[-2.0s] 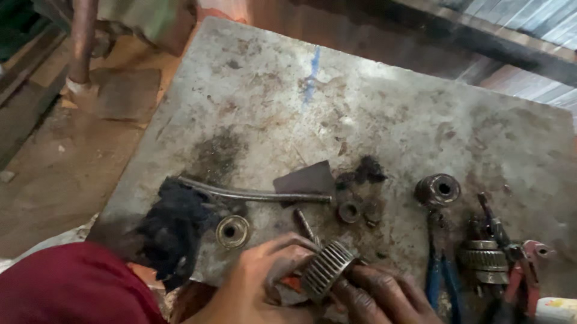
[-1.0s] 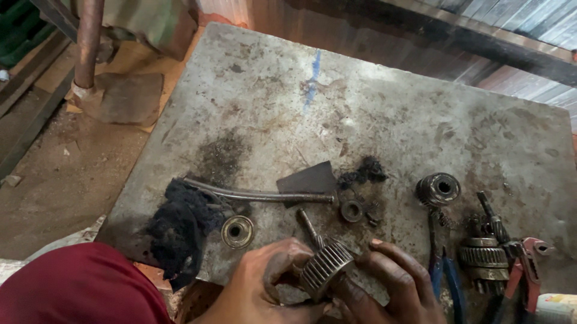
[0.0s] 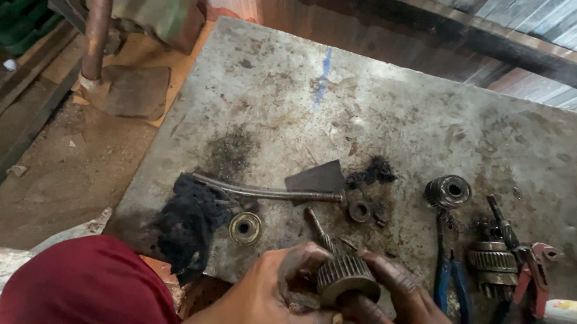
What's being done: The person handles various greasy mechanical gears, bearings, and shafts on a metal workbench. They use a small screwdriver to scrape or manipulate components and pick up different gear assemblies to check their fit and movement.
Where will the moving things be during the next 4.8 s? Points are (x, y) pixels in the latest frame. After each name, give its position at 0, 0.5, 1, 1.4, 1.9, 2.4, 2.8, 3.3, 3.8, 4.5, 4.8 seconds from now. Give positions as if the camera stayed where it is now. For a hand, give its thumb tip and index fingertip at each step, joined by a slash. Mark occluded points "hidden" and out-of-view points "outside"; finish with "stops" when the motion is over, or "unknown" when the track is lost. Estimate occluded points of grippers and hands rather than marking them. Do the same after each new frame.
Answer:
steel toothed gear with centre bore: (348, 282) (349, 280) (342, 280) (333, 279) (324, 285) (330, 291) (333, 289) (330, 275) (332, 272) (314, 244) (316, 231)
small screwdriver: (352, 245) (352, 245) (352, 245) (352, 245) (352, 245) (352, 245) (352, 245) (352, 245) (352, 245) (352, 245) (373, 266)
left hand: (333, 310)/(339, 268) (320, 315)/(310, 248) (305, 312)/(302, 234) (319, 317)/(321, 261) (317, 319)/(318, 270) (330, 317)/(336, 262) (332, 312)/(334, 270) (331, 306)/(332, 270) (330, 299)/(330, 258) (311, 242)/(333, 245) (307, 225)/(313, 216)
right hand: (359, 294)/(371, 252) (358, 297)/(367, 251) (354, 294)/(366, 251) (350, 293)/(364, 259) (342, 301)/(353, 272) (345, 293)/(343, 263) (338, 290)/(340, 261) (347, 288)/(344, 255) (358, 287)/(353, 256) (376, 276)/(387, 243) (380, 283)/(391, 259)

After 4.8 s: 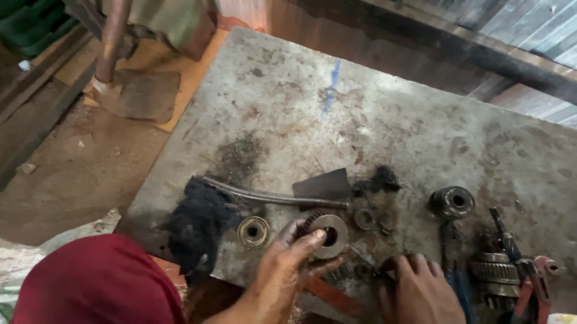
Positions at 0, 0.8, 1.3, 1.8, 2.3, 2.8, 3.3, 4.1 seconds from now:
steel toothed gear with centre bore: (325, 234) (309, 217) (319, 220) (316, 220) (312, 216) (315, 217) (313, 214) (338, 240)
small screwdriver: (379, 271) (352, 263) (355, 264) (354, 263) (355, 264) (355, 263) (346, 260) (383, 258)
left hand: (318, 227)/(323, 219) (309, 222)/(305, 207) (324, 234)/(314, 204) (326, 231)/(314, 201) (319, 231)/(308, 201) (324, 231)/(313, 197) (319, 229)/(312, 202) (327, 239)/(330, 225)
right hand: (383, 289)/(394, 266) (364, 283)/(369, 257) (359, 285)/(367, 252) (358, 287)/(366, 258) (359, 284)/(364, 257) (353, 287)/(363, 257) (342, 286)/(354, 252) (379, 264)/(388, 248)

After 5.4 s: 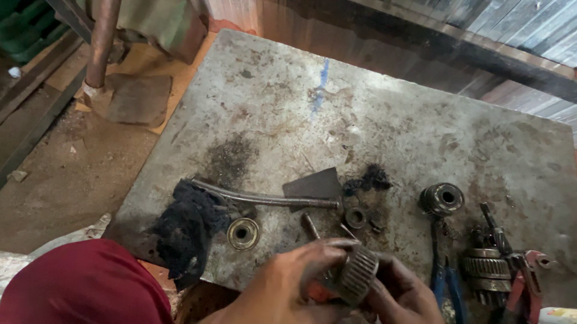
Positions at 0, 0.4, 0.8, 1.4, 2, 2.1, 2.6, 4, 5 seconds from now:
steel toothed gear with centre bore: (356, 274) (346, 266) (350, 266) (351, 263) (354, 263) (353, 264) (358, 269) (347, 258) (338, 251)
left hand: (343, 310)/(349, 258) (347, 307)/(355, 257) (343, 298)/(351, 252) (352, 303)/(358, 256) (358, 299)/(362, 252) (358, 301)/(360, 252) (339, 304)/(337, 252) (349, 297)/(353, 250) (339, 291)/(341, 247)
right hand: (369, 274)/(363, 260) (378, 276)/(372, 266) (377, 271)/(373, 265) (378, 272)/(374, 261) (386, 276)/(381, 268) (382, 274)/(378, 268) (384, 268)/(378, 264) (385, 269)/(376, 262) (389, 280)/(392, 268)

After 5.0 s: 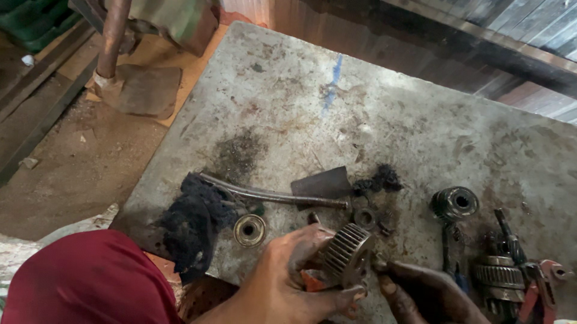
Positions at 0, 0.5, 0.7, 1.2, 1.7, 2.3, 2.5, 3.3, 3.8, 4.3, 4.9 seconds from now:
steel toothed gear with centre bore: (348, 255) (356, 266) (365, 274) (366, 283) (371, 296) (389, 283) (388, 283) (360, 272) hidden hidden (353, 260)
left hand: (348, 296)/(351, 251) (345, 308)/(345, 253) (343, 312)/(342, 259) (345, 312)/(349, 269) (335, 298)/(345, 282) (339, 304)/(351, 281) (340, 298)/(354, 284) (346, 299)/(350, 257) (325, 285)/(333, 250) (319, 254)/(327, 240) (336, 285)/(341, 248)
right hand: (396, 285)/(399, 273) (380, 282)/(397, 274) (378, 281)/(396, 273) (383, 282)/(381, 262) (380, 298)/(384, 266) (397, 275)/(406, 253) (396, 276)/(405, 252) (376, 280)/(387, 255) (352, 262)/(359, 240) (332, 255)/(331, 236) (358, 271)/(348, 253)

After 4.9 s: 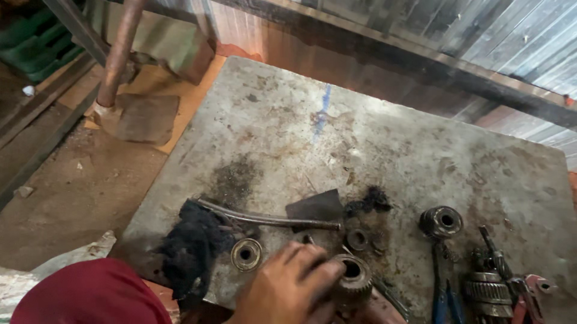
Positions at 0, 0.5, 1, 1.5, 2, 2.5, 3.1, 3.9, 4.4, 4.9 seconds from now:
steel toothed gear with centre bore: (350, 279) (336, 272) (346, 285) (342, 293) (335, 292) (336, 286) (352, 299) (368, 297) (357, 288) (354, 289)
left hand: (334, 304)/(337, 268) (340, 302)/(339, 266) (338, 316)/(337, 273) outside/(341, 285) outside/(341, 289) (337, 313)/(332, 280) (332, 288)/(334, 270) outside/(340, 280) (316, 305)/(327, 271) (321, 314)/(324, 259)
right hand: (355, 290)/(344, 271) (362, 288)/(354, 277) (381, 290)/(370, 277) (371, 299)/(365, 278) (366, 301)/(355, 274) (366, 300)/(362, 281) (361, 296)/(355, 277) (393, 277)/(377, 275) (384, 294)/(374, 271) (375, 295)/(369, 274)

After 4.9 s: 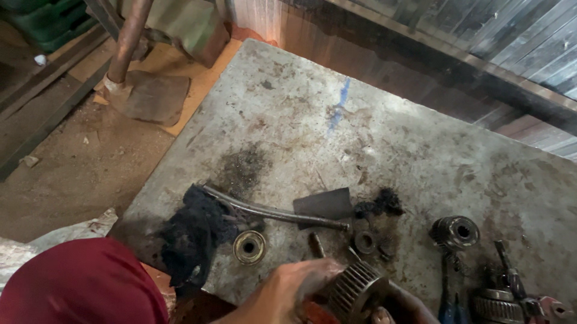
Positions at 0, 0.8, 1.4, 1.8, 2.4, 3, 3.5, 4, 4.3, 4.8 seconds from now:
steel toothed gear with centre bore: (358, 293) (342, 298) (345, 302) (340, 282) (338, 284) (341, 282) (343, 282) (345, 290) (345, 295) (345, 298)
left hand: (325, 317)/(330, 260) outside/(345, 286) outside/(327, 267) (327, 322)/(334, 265) (327, 319)/(331, 262) (331, 320)/(324, 255) (327, 322)/(327, 263) (322, 323)/(328, 266) (315, 309)/(325, 265) (303, 297)/(324, 271)
right hand: (379, 299)/(373, 277) (373, 302)/(371, 281) (376, 306)/(370, 282) (387, 297)/(384, 278) (381, 304)/(378, 290) (367, 305)/(373, 293) (366, 310)/(372, 295) (360, 311)/(368, 299) (366, 311)/(375, 298) (366, 305)/(381, 295)

